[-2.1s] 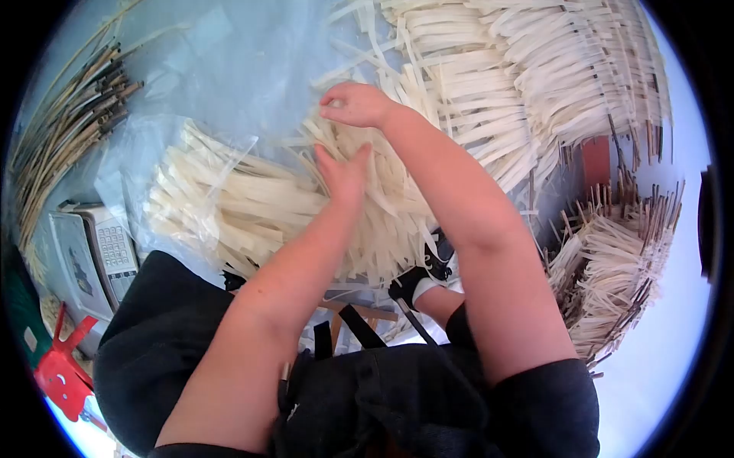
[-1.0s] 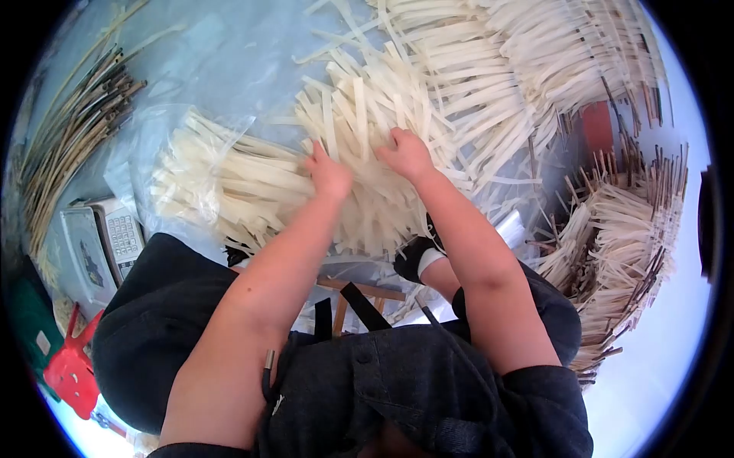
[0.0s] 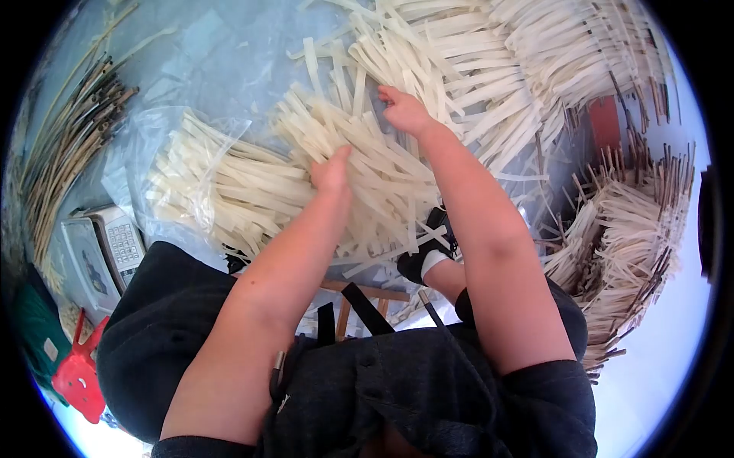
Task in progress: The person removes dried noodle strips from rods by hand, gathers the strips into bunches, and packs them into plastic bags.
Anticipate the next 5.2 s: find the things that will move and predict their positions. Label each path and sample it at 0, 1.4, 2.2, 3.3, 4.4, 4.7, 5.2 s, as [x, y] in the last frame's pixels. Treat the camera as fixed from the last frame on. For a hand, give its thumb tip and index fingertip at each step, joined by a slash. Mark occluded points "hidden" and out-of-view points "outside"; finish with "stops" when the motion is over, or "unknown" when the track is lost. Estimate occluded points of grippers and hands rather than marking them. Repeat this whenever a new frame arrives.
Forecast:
bunch of dried noodle strips: [356, 166] [490, 382] [477, 371] [461, 330] [506, 303] [546, 325] [644, 267]
bunch of dried noodle strips: [404, 71] hidden [495, 346] stops
left hand: [348, 145]/[331, 147] [576, 399]/[598, 301] [541, 365]/[543, 306] [541, 336]/[550, 301] [651, 230]/[587, 140] unknown
right hand: [386, 107]/[380, 90] [622, 383]/[584, 302] [661, 214]/[589, 153] [612, 167]/[577, 137] [493, 364]/[584, 156] [545, 344]/[654, 191] unknown

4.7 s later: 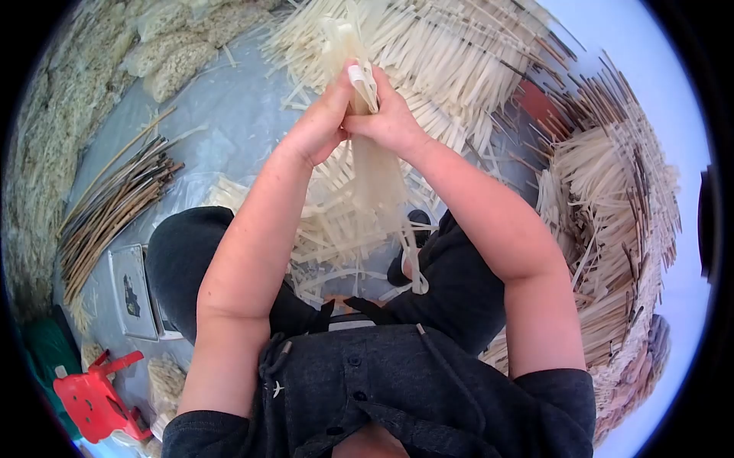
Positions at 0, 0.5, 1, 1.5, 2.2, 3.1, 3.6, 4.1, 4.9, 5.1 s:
bunch of dried noodle strips: [367, 137] [442, 97] [492, 94] [377, 125] [448, 76] [435, 74] [408, 92] [366, 123] [334, 171] [336, 161]
left hand: [345, 65]/[366, 77] [382, 139]/[361, 128] [265, 104]/[267, 114] [353, 97]/[349, 72] [388, 177]/[378, 178] [381, 121]/[379, 81] [255, 25]/[297, 28] [337, 71]/[334, 78] [351, 143]/[341, 139] [350, 129]/[337, 114]
right hand: [344, 126]/[356, 68] [444, 39]/[440, 32] [516, 57]/[531, 53] [366, 86]/[368, 64] [471, 44]/[474, 47] [445, 42]/[461, 40] [426, 57]/[441, 61] [354, 98]/[357, 73] [312, 140]/[295, 130] [317, 117]/[301, 115]

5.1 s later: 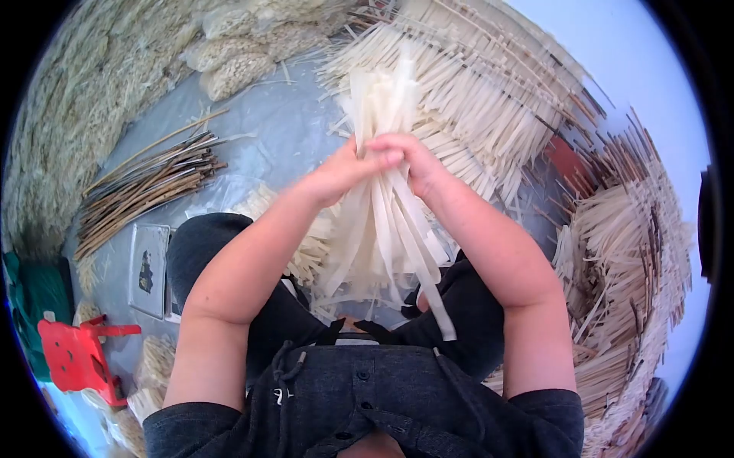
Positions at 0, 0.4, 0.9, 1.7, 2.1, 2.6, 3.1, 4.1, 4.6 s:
bunch of dried noodle strips: [381, 185] [385, 192] [400, 216] [373, 158] [347, 149] [332, 189] [289, 212] [293, 188] hidden
clear plastic bag of noodles: [255, 204] [255, 204] [255, 204] [255, 204] [255, 204] [256, 204] [243, 212] [239, 187] [262, 200]
left hand: [398, 159]/[386, 145] [398, 161]/[404, 159] [417, 190]/[426, 194] [377, 115]/[384, 122] [365, 92]/[369, 107] [272, 212]/[265, 205] [251, 183]/[254, 188] [254, 179]/[258, 174] [231, 175]/[228, 169]
right hand: [372, 144]/[358, 140] [376, 139]/[376, 131] [420, 89]/[412, 86] [353, 165]/[357, 134] [326, 136]/[330, 111] [332, 200]/[337, 174] [318, 221]/[304, 200] [267, 196]/[262, 170] [280, 208]/[283, 174]

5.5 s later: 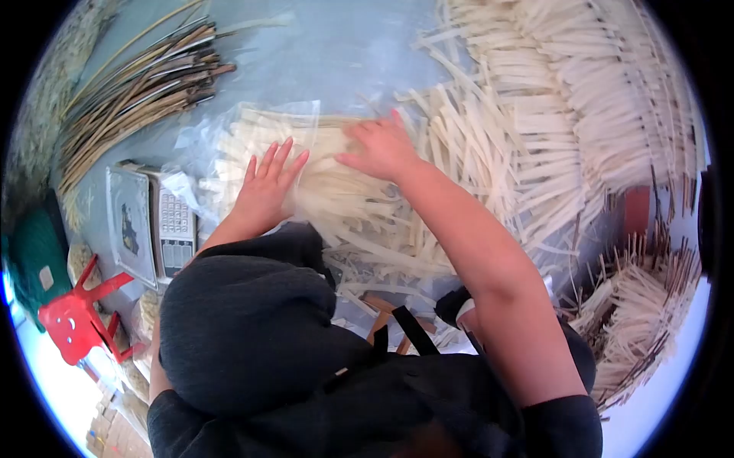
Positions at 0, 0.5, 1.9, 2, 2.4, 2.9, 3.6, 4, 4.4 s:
bunch of dried noodle strips: [464, 149] [464, 149] [459, 169] [455, 177] [458, 180] [443, 189] [453, 176] [452, 173] [454, 187]
clear plastic bag of noodles: [275, 160] [287, 140] stops
left hand: [290, 213]/[303, 153] [289, 206]/[315, 167] [442, 195]/[432, 182] [447, 192]/[436, 181] [446, 196]/[428, 180] [437, 196]/[437, 192] [448, 104]/[444, 105] [433, 98]/[421, 99] [477, 150]/[466, 131]
right hand: [340, 150]/[347, 119] [366, 195]/[368, 182] [482, 171]/[497, 158] [475, 180]/[488, 163] [495, 140]/[506, 128] [431, 215]/[470, 176] [450, 198]/[481, 162] [452, 197]/[487, 161] [450, 201]/[486, 164]

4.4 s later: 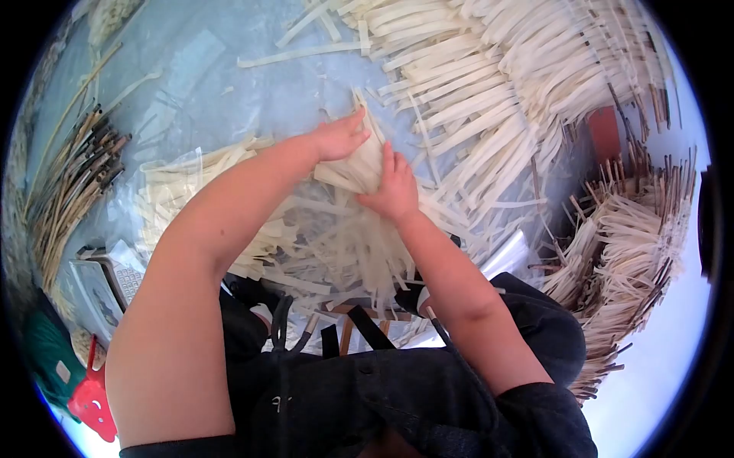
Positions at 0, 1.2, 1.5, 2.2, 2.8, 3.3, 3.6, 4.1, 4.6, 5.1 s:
bunch of dried noodle strips: [365, 177] [332, 196] [284, 194] [212, 245] [203, 219] [200, 224] [210, 210] hidden hidden hidden
clear plastic bag of noodles: [183, 185] [183, 185] [183, 185] [149, 228] [146, 240] [141, 248] [159, 228] [156, 228] [177, 210] [182, 207]
left hand: [372, 132]/[361, 113] [316, 166]/[336, 152] [256, 181]/[296, 165] [150, 215]/[157, 203] [170, 229]/[167, 201] [177, 245]/[172, 209] [188, 225]/[179, 195] [188, 221]/[181, 192] [114, 208]/[114, 198] [108, 213]/[105, 204]
right hand: [363, 196]/[392, 142] [342, 220]/[337, 140] [314, 217]/[320, 139] [257, 246]/[243, 202] [244, 221]/[232, 201] [208, 219]/[193, 188] [209, 230]/[200, 197] [276, 162]/[301, 141] [244, 126]/[251, 116] [231, 138]/[252, 142]

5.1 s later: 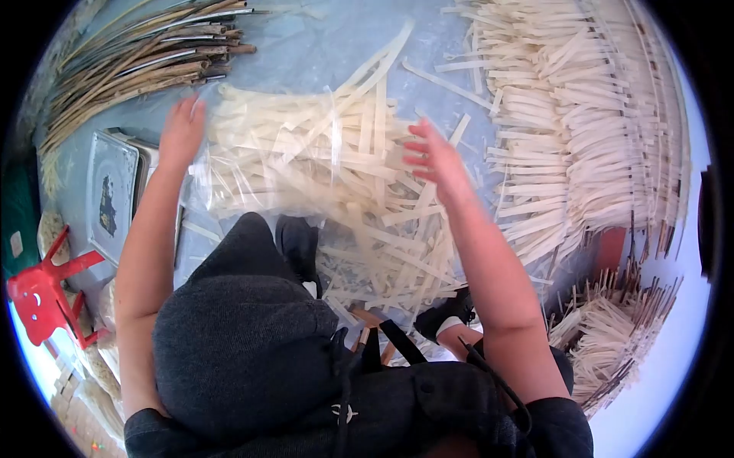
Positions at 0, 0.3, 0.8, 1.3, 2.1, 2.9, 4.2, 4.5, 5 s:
small handful of noodle strips: [369, 80] [369, 80] [383, 66] [529, 148] [459, 206] [487, 255] [451, 143] [561, 227] [497, 234]
left hand: [205, 103]/[198, 94] [325, 114]/[317, 93] [328, 126]/[330, 92] [309, 130]/[317, 101] [336, 207]/[361, 180] [334, 211]/[348, 187] [345, 204]/[366, 190] [412, 209]/[433, 206] [377, 255]/[375, 261]
right hand: [420, 125]/[409, 136] [390, 77]/[410, 97] [364, 65]/[367, 66] [572, 106]/[570, 98] [443, 228]/[445, 211] [475, 273]/[468, 259] [446, 149]/[453, 147] [575, 203]/[567, 195] [486, 244]/[482, 240]

